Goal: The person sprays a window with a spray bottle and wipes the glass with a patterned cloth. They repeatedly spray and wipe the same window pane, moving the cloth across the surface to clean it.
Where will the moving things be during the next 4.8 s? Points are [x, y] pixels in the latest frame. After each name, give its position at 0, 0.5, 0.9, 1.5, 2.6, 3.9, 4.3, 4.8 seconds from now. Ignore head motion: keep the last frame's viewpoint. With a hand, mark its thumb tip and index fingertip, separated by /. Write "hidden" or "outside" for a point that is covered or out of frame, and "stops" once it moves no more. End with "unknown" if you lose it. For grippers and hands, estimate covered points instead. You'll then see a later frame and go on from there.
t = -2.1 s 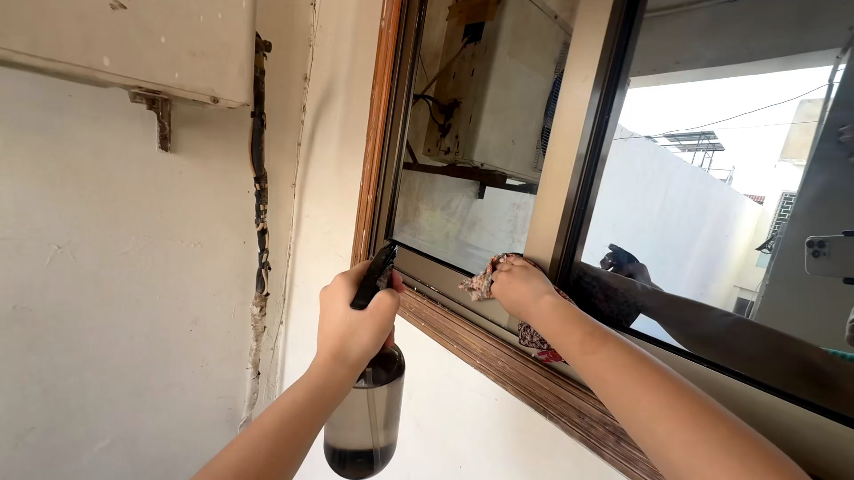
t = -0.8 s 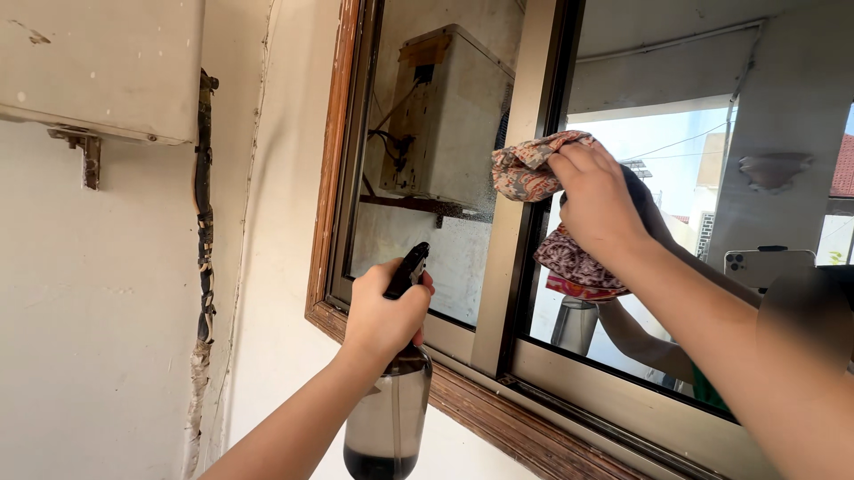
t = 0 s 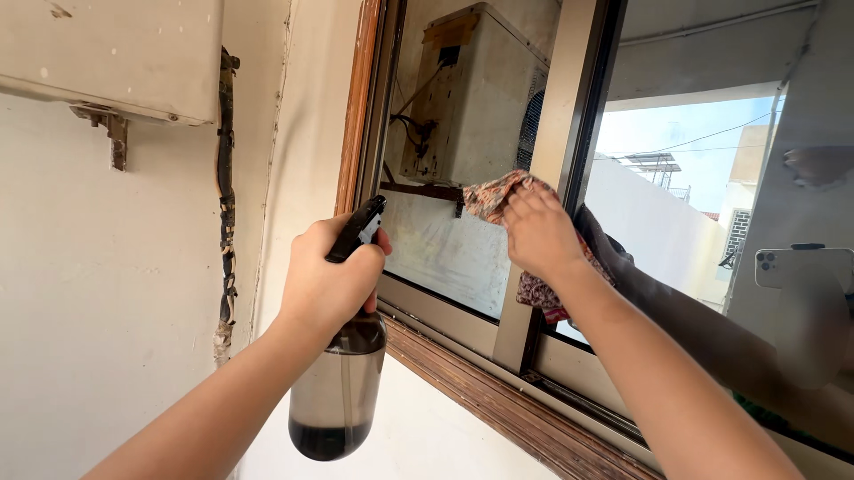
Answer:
dark translucent spray bottle: [347, 347] [349, 352] [336, 345] [339, 340] [305, 373] outside outside outside
patterned red floral cloth: [520, 233] [511, 287] [516, 195] [489, 196] [479, 316] outside outside outside
left hand: [365, 256]/[382, 255] [371, 264]/[387, 265] [360, 259]/[377, 259] [354, 262]/[370, 262] [317, 288]/[336, 282] outside/[402, 450] outside outside
right hand: [509, 223]/[510, 207] [493, 277]/[490, 263] [512, 180]/[513, 157] [458, 202]/[468, 176] [474, 261]/[465, 255] [702, 459]/[700, 461] outside outside

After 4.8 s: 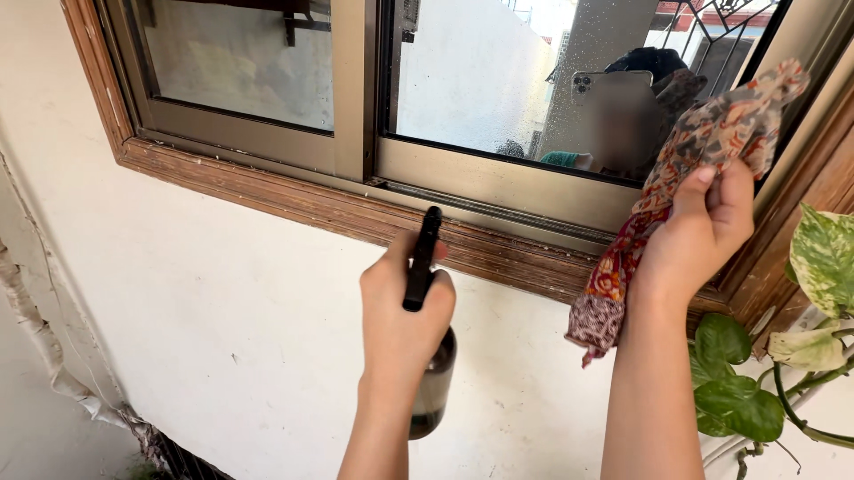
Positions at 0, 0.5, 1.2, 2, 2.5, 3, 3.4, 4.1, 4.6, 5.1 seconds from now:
dark translucent spray bottle: [440, 349] [394, 337] [393, 293] [342, 324] [359, 366] [367, 402] [392, 410] [358, 369] [340, 343] [311, 340]
patterned red floral cloth: [664, 200] [574, 141] [507, 117] [486, 142] [524, 165] [586, 190] [566, 200] [509, 171] [472, 160] [457, 160]
left hand: [432, 279]/[441, 257] [371, 272]/[384, 242] [371, 238]/[380, 214] [315, 267]/[320, 240] [331, 302]/[333, 266] [337, 330]/[346, 287] [358, 335]/[365, 289] [323, 306]/[325, 264] [308, 289]/[311, 254] [275, 288]/[281, 252]
right hand: [702, 166]/[698, 160] [530, 139]/[539, 99] [469, 115]/[455, 84] [424, 142]/[415, 133] [498, 159]/[481, 150] [591, 189]/[556, 168] [567, 219]/[518, 209] [464, 196]/[443, 184] [426, 183]/[403, 173] [411, 178]/[392, 172]

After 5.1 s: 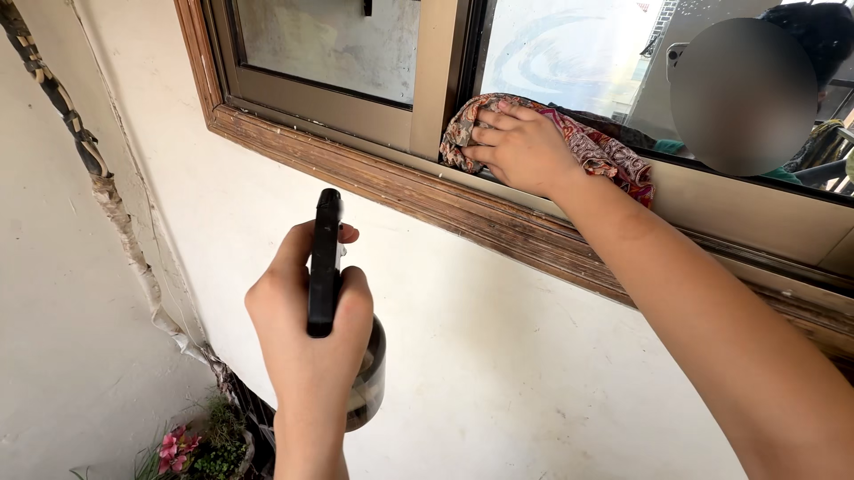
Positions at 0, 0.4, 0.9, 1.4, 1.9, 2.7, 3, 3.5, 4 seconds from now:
dark translucent spray bottle: [372, 343] [376, 355] [416, 382] [454, 427] [457, 414] [459, 312] [439, 313] [399, 343] [379, 385]
patterned red floral cloth: [547, 144] [557, 148] [624, 173] [735, 201] outside [715, 54] [642, 67] [582, 96] [563, 136]
left hand: [339, 280]/[348, 240] [344, 292]/[353, 250] [378, 312]/[393, 262] [415, 345]/[435, 291] [421, 334]/[443, 282] [438, 247]/[450, 213] [419, 250]/[431, 219] [368, 282]/[382, 242] [345, 319]/[359, 274]
right hand: [490, 161]/[469, 153] [512, 170]/[486, 159] [580, 195]/[547, 185] [701, 192]/[637, 183] outside [664, 34]/outside [601, 55]/outside [526, 100]/[509, 62] [505, 145]/[488, 119]

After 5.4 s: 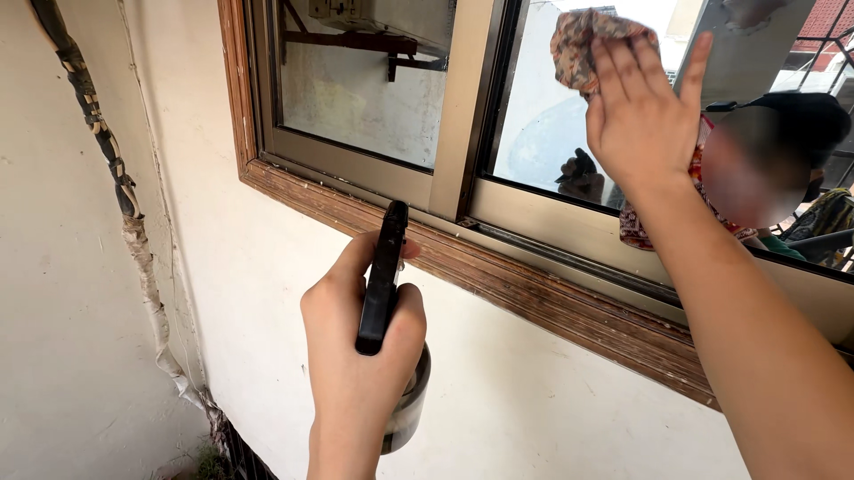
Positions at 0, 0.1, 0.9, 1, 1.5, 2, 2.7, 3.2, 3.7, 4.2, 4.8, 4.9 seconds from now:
dark translucent spray bottle: [418, 363] [420, 358] [439, 335] [439, 337] [431, 369] [410, 424] [401, 435] [417, 405] [439, 330] [441, 279] [454, 271] [449, 276]
patterned red floral cloth: [634, 120] [630, 114] [578, 122] [577, 123] [561, 161] [571, 193] [647, 193] [816, 167] [779, 114] [665, 105] [568, 123] [560, 125]
left hand: [395, 297]/[409, 251] [398, 292]/[412, 247] [421, 283]/[434, 243] [420, 285]/[433, 245] [412, 310]/[424, 267] [384, 353]/[398, 302] [369, 357]/[385, 311] [391, 330]/[404, 277] [417, 267]/[433, 234] [426, 218]/[440, 192] [440, 207]/[455, 181] [432, 213]/[448, 185]
right hand: [604, 92]/[607, 51] [604, 89]/[605, 45] [527, 100]/[531, 71] [524, 104]/[530, 76] [504, 148]/[499, 123] [506, 194]/[498, 177] [610, 177]/[615, 146] [811, 132]/outside [769, 83]/[839, 27] [641, 68]/[681, 20] [529, 91]/[543, 50] [516, 99]/[528, 61]

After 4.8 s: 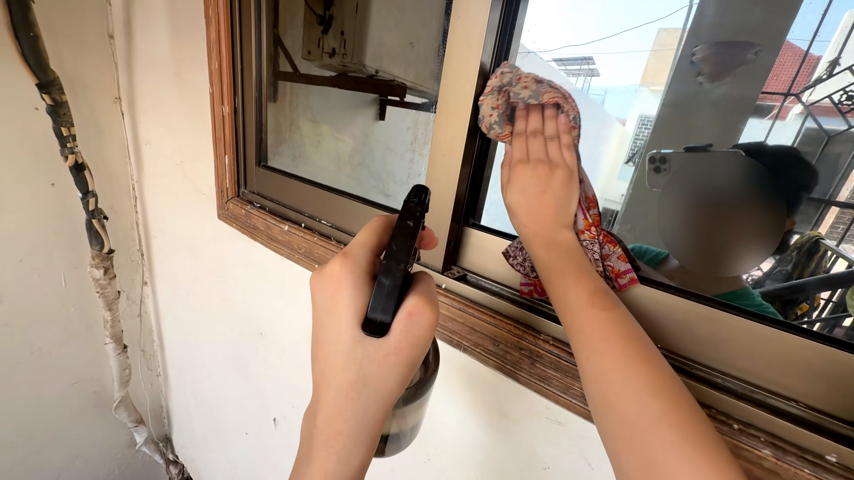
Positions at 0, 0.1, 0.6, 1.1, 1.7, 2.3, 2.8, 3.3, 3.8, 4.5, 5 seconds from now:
dark translucent spray bottle: [423, 360] [416, 368] [374, 437] [485, 461] [580, 347] [522, 232] [523, 204] [528, 201] [532, 194] [510, 200] [488, 202]
patterned red floral cloth: [554, 180] [545, 181] [557, 208] [736, 182] outside outside [846, 98] [720, 84] [580, 115] [586, 146] [737, 73]
left hand: [407, 280]/[427, 248] [397, 288]/[418, 253] [354, 329]/[384, 284] [480, 316]/[504, 267] [624, 221]/[637, 228] [527, 147]/[539, 128] [523, 132]/[533, 123] [527, 132]/[539, 127] [532, 123]/[544, 117] [513, 128]/[525, 118] [486, 133]/[496, 125]
right hand: [512, 146]/[527, 107] [500, 153]/[511, 116] [519, 180]/[521, 149] [719, 158]/[740, 99] outside [846, 72]/outside [822, 56]/outside [692, 36]/outside [542, 93]/[550, 43] [549, 121]/[552, 83] [728, 25]/outside

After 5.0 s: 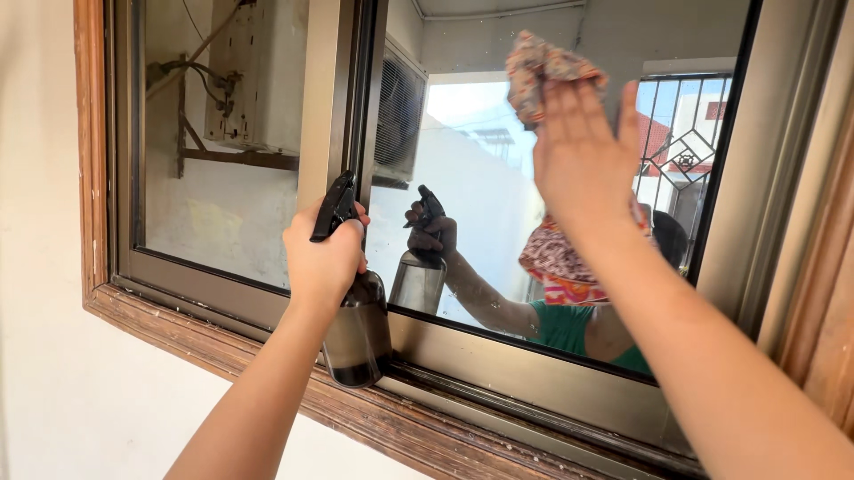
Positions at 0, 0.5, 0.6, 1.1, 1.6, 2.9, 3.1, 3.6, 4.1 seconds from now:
dark translucent spray bottle: [358, 296] [357, 295] [356, 296] [358, 298] [347, 295] [339, 297] [337, 300] [339, 299] [344, 294]
patterned red floral cloth: [567, 167] [635, 155] [634, 155] [619, 156] [550, 128] [459, 240] [475, 248] [559, 178] [632, 101]
left hand: [349, 226]/[362, 217] [345, 227]/[360, 218] [349, 228]/[363, 221] [353, 230]/[366, 217] [342, 228]/[354, 217] [334, 230]/[347, 220] [329, 229]/[341, 217] [333, 228]/[345, 216] [341, 227]/[354, 216]
right hand: [551, 129]/[560, 91] [605, 120]/[632, 75] [602, 121]/[629, 76] [593, 118]/[614, 75] [513, 92]/[530, 45] [417, 242]/[394, 224] [445, 239]/[417, 224] [546, 153]/[500, 128] [635, 57]/[614, 28]

